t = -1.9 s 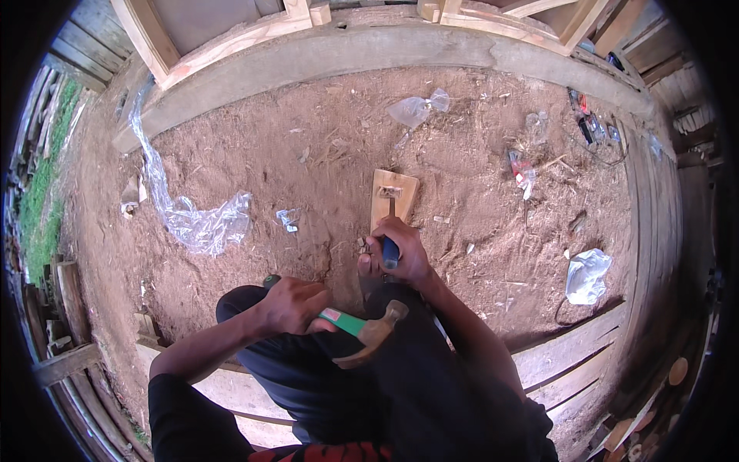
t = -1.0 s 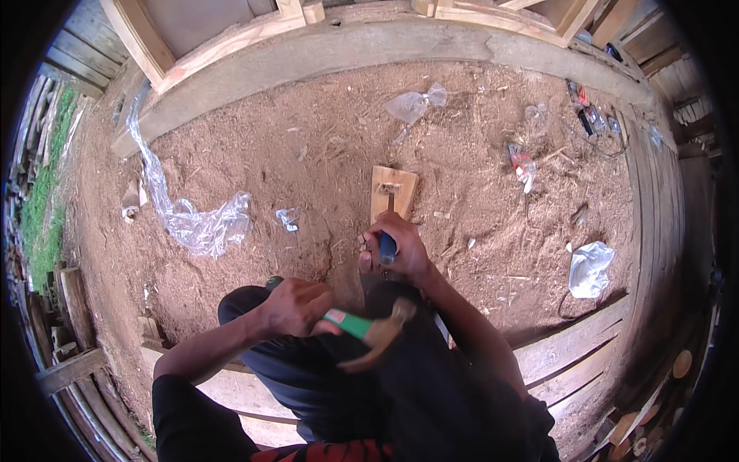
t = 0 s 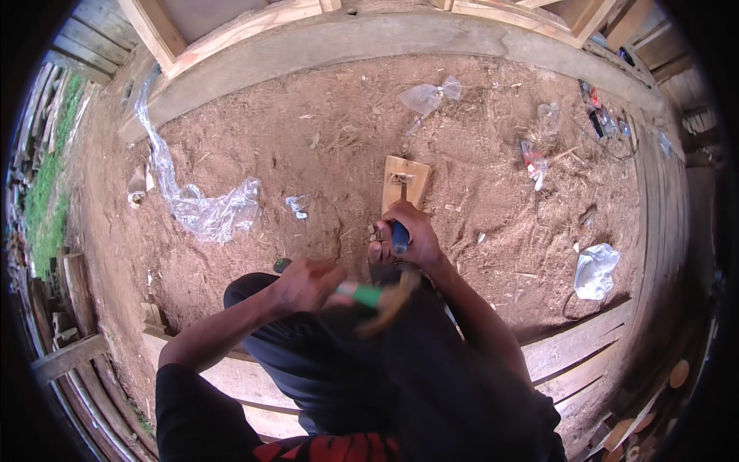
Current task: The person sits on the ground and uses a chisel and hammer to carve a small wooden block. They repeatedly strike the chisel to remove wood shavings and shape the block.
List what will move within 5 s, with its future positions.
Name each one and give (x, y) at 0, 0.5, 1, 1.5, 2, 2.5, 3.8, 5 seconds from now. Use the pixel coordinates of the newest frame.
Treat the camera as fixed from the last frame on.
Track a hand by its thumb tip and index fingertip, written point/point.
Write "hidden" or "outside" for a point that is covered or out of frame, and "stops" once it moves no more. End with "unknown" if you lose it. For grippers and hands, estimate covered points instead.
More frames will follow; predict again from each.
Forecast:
claw hammer with green handle: (358, 293) (356, 274) (353, 266) (337, 253) (319, 224) (320, 224) (359, 289) (374, 288)
left hand: (352, 296)/(333, 279) (349, 293)/(329, 274) (346, 292)/(330, 276) (335, 262)/(322, 261) (314, 232)/(313, 239) (315, 231)/(315, 238) (356, 299)/(334, 289) (369, 304)/(347, 288)
right hand: (382, 226)/(388, 222) (382, 226)/(388, 222) (380, 227)/(387, 223) (378, 234)/(386, 225) (370, 248)/(380, 243) (373, 244)/(380, 241) (394, 235)/(397, 230) (394, 230)/(397, 224)

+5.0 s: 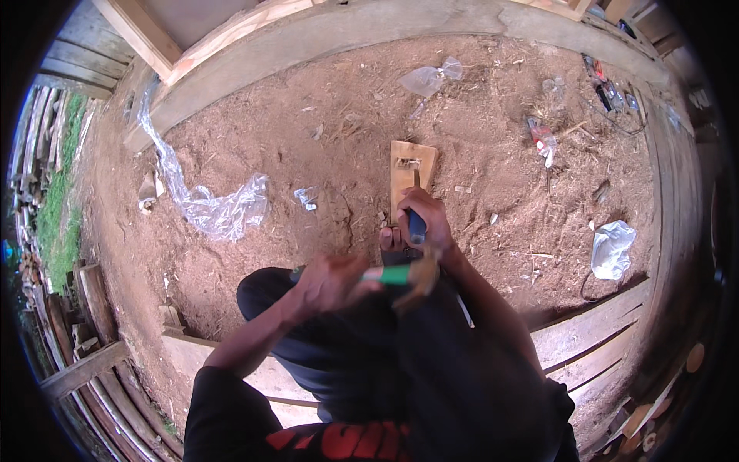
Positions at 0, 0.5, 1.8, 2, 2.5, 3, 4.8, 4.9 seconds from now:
claw hammer with green handle: (383, 275) (377, 291) (363, 252) (373, 258) (371, 242) (371, 261) (362, 250) (348, 247)
left hand: (379, 291)/(356, 277) (374, 293)/(356, 278) (363, 283)/(345, 267) (367, 278)/(347, 263) (365, 270)/(344, 258) (365, 289)/(345, 274) (356, 265)/(337, 257) (347, 257)/(329, 255)

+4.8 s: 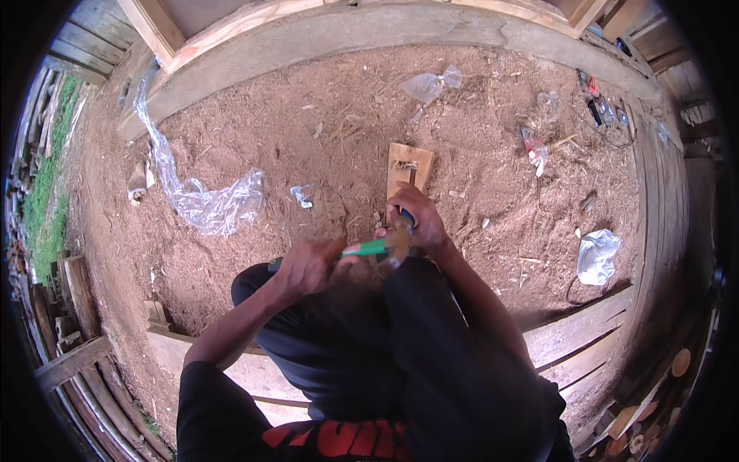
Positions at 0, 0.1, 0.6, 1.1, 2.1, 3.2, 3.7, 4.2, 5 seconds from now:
claw hammer with green handle: (363, 248) (349, 245) (336, 213) (320, 201) (327, 193) (303, 199) (285, 211) (286, 218) (288, 193)
chisel with blue handle: (409, 203) (406, 207) (397, 215) (428, 199) (464, 161) (361, 190) (362, 179) (364, 182) (353, 164)
left hand: (357, 262)/(337, 254) (348, 254)/(329, 252) (330, 224)/(317, 236) (321, 215)/(310, 217) (335, 219)/(325, 210) (309, 217)/(312, 206) (296, 234)/(299, 220) (294, 243)/(301, 230) (276, 221)/(283, 213)
right hand: (391, 210)/(394, 206) (390, 223)/(391, 213) (380, 237)/(379, 229) (416, 197)/(419, 192) (457, 140)/(456, 139) (336, 198)/(336, 177) (334, 177)/(339, 170) (340, 178)/(344, 175) (329, 169)/(330, 161)

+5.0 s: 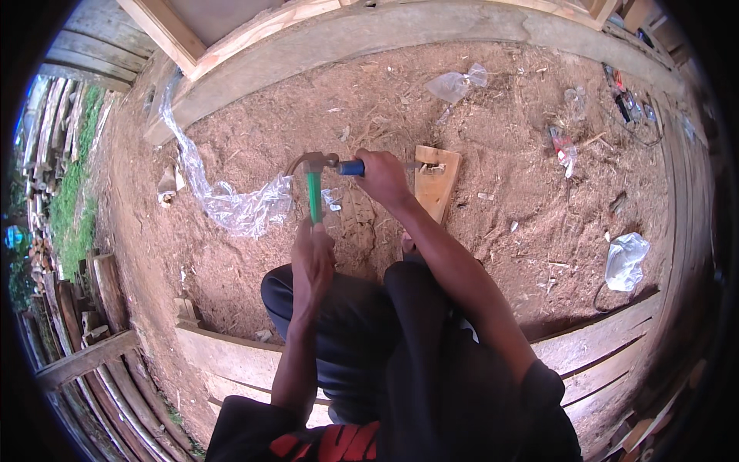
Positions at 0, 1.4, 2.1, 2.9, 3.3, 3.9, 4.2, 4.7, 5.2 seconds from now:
claw hammer with green handle: (314, 199) (309, 204) (273, 209) (283, 214) (273, 217) (287, 221) (279, 220) (307, 217) (312, 222)
left hand: (303, 226)/(310, 218) (301, 227)/(308, 219) (296, 219)/(304, 214) (294, 233)/(302, 222) (284, 236)/(293, 225) (293, 243)/(306, 233) (293, 245)/(304, 232) (311, 240)/(319, 233) (313, 241)/(320, 237)
right hand: (356, 173)/(357, 165) (361, 173)/(362, 163) (362, 170)/(361, 161) (352, 177)/(355, 164) (358, 174)/(364, 164) (360, 170)/(371, 174) (360, 162)/(369, 163) (357, 180)/(359, 170) (361, 177)/(361, 174)

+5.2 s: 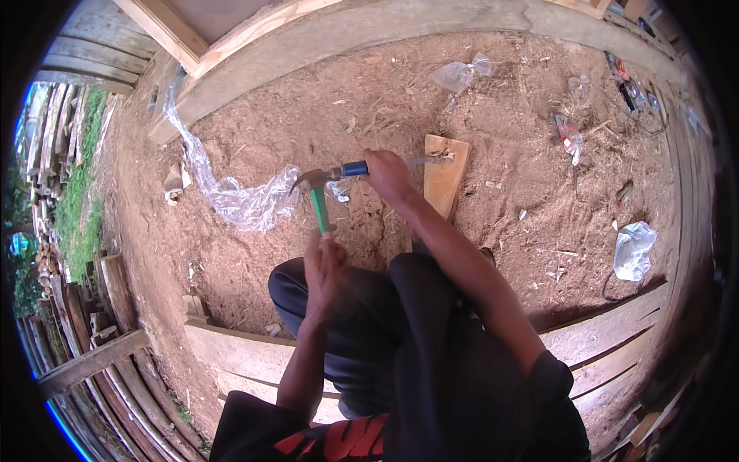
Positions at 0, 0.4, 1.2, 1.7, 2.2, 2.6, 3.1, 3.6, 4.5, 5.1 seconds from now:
claw hammer with green handle: (320, 213) (290, 219) (298, 201) (306, 205) (312, 210) (307, 214) (300, 219) (326, 222) (335, 254) (359, 232)
chisel with blue handle: (385, 166) (384, 168) (388, 164) (387, 166) (392, 167) (391, 173) (393, 175) (402, 190) (411, 184) (463, 205)
left hand: (321, 232)/(329, 228) (313, 234)/(320, 227) (305, 220)/(312, 212) (314, 223)/(320, 218) (316, 229)/(324, 223) (326, 233)/(334, 229) (320, 234)/(329, 228) (331, 238)/(341, 232) (350, 264)/(361, 258) (369, 251)/(379, 245)
right hand: (367, 168)/(368, 165) (366, 168)/(367, 167) (369, 168)/(371, 163) (374, 167)/(373, 165) (376, 168)/(376, 166) (376, 174)/(376, 172) (379, 175)/(379, 175) (387, 204)/(387, 196) (398, 197)/(394, 189) (450, 211)/(452, 201)

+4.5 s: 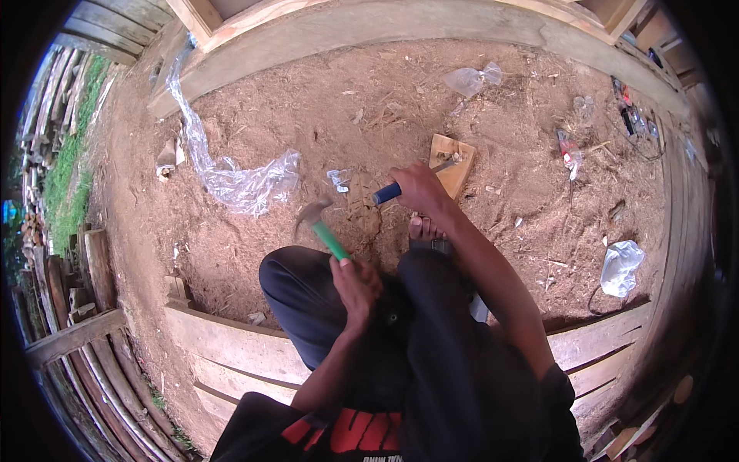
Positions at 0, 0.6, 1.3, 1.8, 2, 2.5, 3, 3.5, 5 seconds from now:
claw hammer with green handle: (333, 244) (359, 224) (447, 159) (434, 172) (443, 161) (428, 168) (420, 163) (427, 160) (357, 158)
chisel with blue handle: (413, 181) (465, 206) (532, 206) (535, 206) (532, 199) (538, 199) (553, 204) (544, 207) (473, 126)
left hand: (348, 255)/(358, 250) (369, 244)/(378, 239) (442, 179)/(436, 192) (420, 184)/(412, 197) (431, 176)/(425, 190) (419, 176)/(411, 194) (405, 169)/(390, 189) (413, 167)/(396, 187) (358, 181)/(358, 187)
right hand: (399, 192)/(396, 184) (452, 211)/(454, 202) (542, 187)/(532, 199) (542, 185)/(534, 198) (540, 179)/(533, 192) (548, 178)/(541, 192) (562, 181)/(554, 195) (551, 187)/(545, 198) (458, 114)/(462, 116)

